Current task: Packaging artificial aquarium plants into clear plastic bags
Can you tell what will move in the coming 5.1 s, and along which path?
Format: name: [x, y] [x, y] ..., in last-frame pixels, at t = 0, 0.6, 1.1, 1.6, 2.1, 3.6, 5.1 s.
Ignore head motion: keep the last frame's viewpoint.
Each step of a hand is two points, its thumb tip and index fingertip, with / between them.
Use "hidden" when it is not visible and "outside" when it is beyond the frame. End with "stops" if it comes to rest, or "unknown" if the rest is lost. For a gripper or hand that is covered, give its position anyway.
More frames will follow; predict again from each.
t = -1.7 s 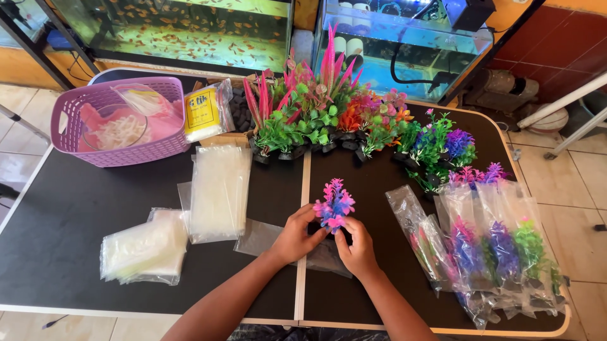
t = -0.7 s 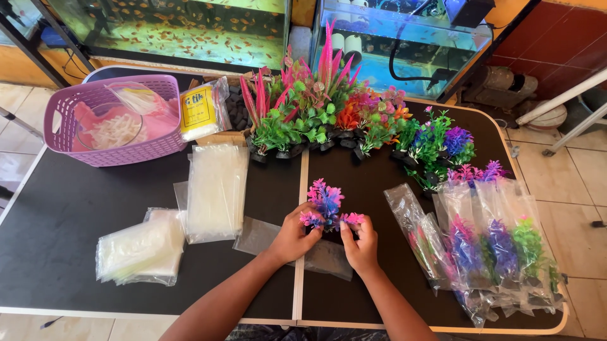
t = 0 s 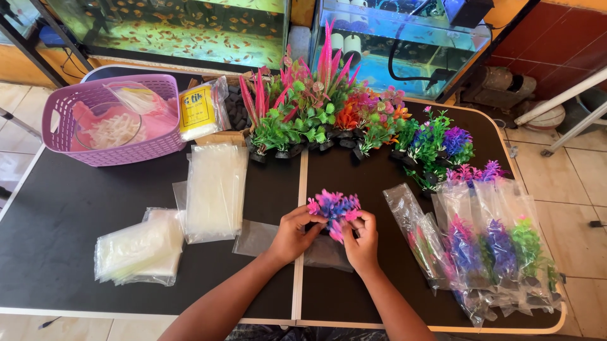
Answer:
pink and blue artificial plant: [335, 211] [331, 219] [333, 225] [338, 227] [340, 234] [341, 230] [344, 219]
left hand: [323, 225]/[328, 222] [322, 227]/[312, 209] [320, 227]/[322, 199] [327, 235]/[330, 209] [331, 234]/[329, 209] [332, 239]/[332, 227] [320, 226]/[329, 214]
right hand: [343, 222]/[352, 213] [329, 227]/[335, 215] [331, 226]/[335, 215] [341, 224]/[346, 218] [338, 226]/[342, 220] [348, 220]/[351, 219] [315, 243]/[329, 220]

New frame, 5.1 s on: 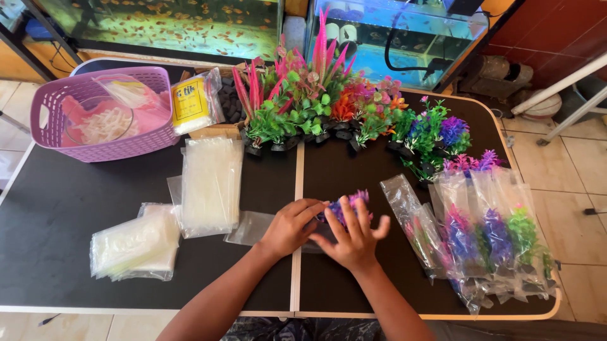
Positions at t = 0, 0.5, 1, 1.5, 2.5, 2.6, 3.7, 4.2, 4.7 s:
pink and blue artificial plant: [341, 210] [334, 221] [335, 222] [356, 212] [369, 224] [368, 226] [363, 226] [359, 229] [357, 228]
narrow clear plastic bag: [275, 233] [275, 233] [275, 233] [299, 259] [279, 255] [279, 257] [281, 261] [281, 259] [279, 255]
left hand: [317, 218]/[326, 206] [322, 222]/[328, 215] [323, 223]/[327, 214] [322, 262]/[320, 210] [308, 244]/[307, 213] [308, 245]/[307, 214] [312, 248]/[311, 221] [316, 247]/[316, 221] [317, 239]/[319, 218]
right hand: [312, 235]/[326, 211] [335, 217]/[337, 215] [333, 223]/[333, 209] [353, 220]/[354, 202] [368, 227]/[367, 214] [368, 228]/[367, 215] [363, 229]/[361, 216] [353, 232]/[354, 219] [354, 229]/[357, 218]

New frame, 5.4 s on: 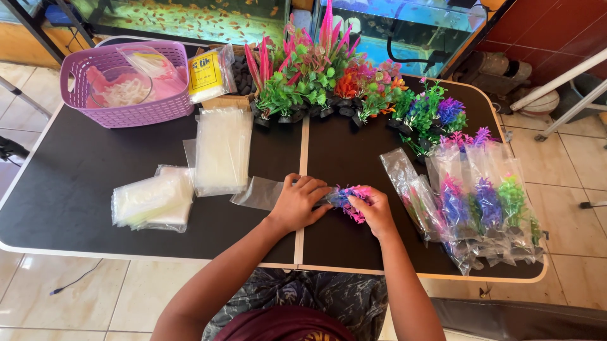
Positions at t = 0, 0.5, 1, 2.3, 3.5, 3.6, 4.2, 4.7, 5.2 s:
pink and blue artificial plant: [350, 200] [345, 194] [340, 196] [338, 207] stops
right hand: [349, 198]/[352, 191] [332, 216]/[361, 172] [325, 204]/[335, 184] [337, 208]/[332, 193] [333, 204]/[334, 199] [332, 205]/[331, 196] [332, 204]/[337, 200] stops

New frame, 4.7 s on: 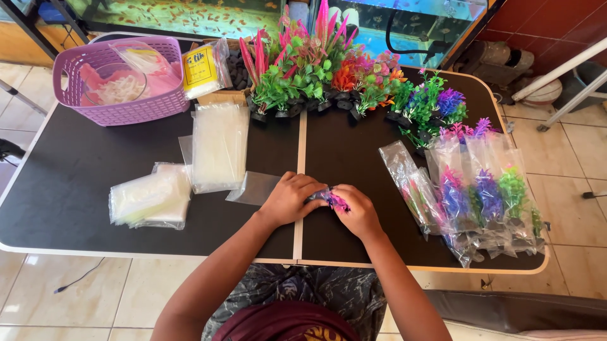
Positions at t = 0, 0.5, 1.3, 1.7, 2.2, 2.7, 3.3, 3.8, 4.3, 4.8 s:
pink and blue artificial plant: [331, 198] [334, 197] [329, 195] [329, 198] [322, 192] [323, 197] [318, 186] [319, 188] [318, 190] [317, 193]
left hand: [327, 203]/[325, 187] [328, 205]/[325, 187] [326, 206]/[326, 186] [328, 206]/[328, 187] [326, 202]/[324, 183] [329, 205]/[328, 188] [313, 201]/[312, 174] [314, 199]/[316, 179] [321, 204]/[320, 180] [326, 200]/[325, 183]
right hand: [332, 198]/[333, 193] [329, 201]/[335, 189] [336, 197]/[333, 188] [332, 200]/[335, 189] [334, 196]/[334, 190] [330, 198]/[328, 192] [340, 190]/[340, 183] [340, 190]/[339, 184] [336, 191]/[334, 187] [334, 193]/[331, 190]

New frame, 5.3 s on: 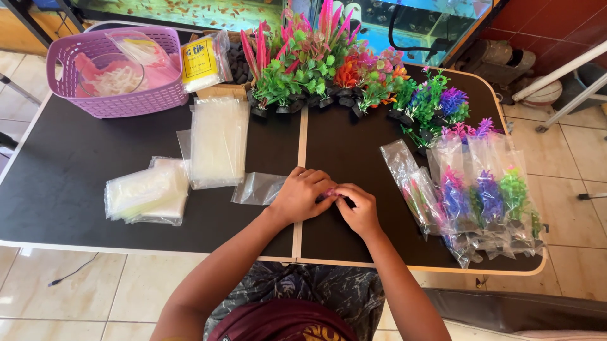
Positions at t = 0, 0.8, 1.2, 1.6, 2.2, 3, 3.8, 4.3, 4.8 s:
pink and blue artificial plant: [325, 193] [323, 192] [287, 188] [286, 189] [310, 187] [316, 196] [302, 188] stops
narrow clear plastic bag: [285, 191] [285, 191] [288, 191] [293, 189] [303, 188] [310, 193] [306, 187] [302, 186] [301, 185]
left hand: [336, 197]/[333, 188] [331, 198]/[332, 183] [335, 198]/[337, 188] [337, 202]/[340, 182] [312, 198]/[312, 176] [327, 203]/[326, 187] [312, 201]/[310, 175] [308, 199]/[304, 176] [308, 200]/[304, 174]
right hand: [335, 194]/[332, 190] [337, 192]/[335, 188] [336, 200]/[331, 194] [340, 193]/[334, 192] [341, 190]/[336, 187] [328, 205]/[325, 197] [351, 181]/[348, 186] [360, 176]/[350, 172] [354, 179]/[353, 168]

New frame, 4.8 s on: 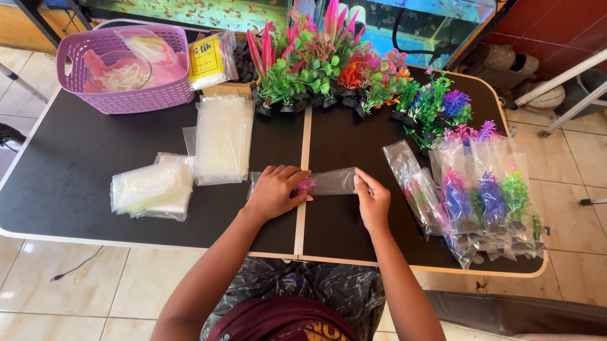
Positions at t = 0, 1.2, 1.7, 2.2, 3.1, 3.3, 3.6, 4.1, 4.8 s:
left hand: [312, 199]/[308, 173] [315, 199]/[317, 178] [315, 198]/[314, 175] [311, 198]/[304, 169] [281, 210]/[276, 172] [287, 206]/[284, 174] [287, 198]/[287, 174] [289, 201]/[288, 176] [290, 202]/[287, 175]
right hand: [358, 179]/[357, 169] [314, 205]/[326, 174] [300, 213]/[316, 175] [301, 209]/[319, 174] [316, 194]/[330, 168] [316, 197]/[334, 167] [310, 202]/[318, 173] [316, 194]/[325, 170] [301, 213]/[316, 176]

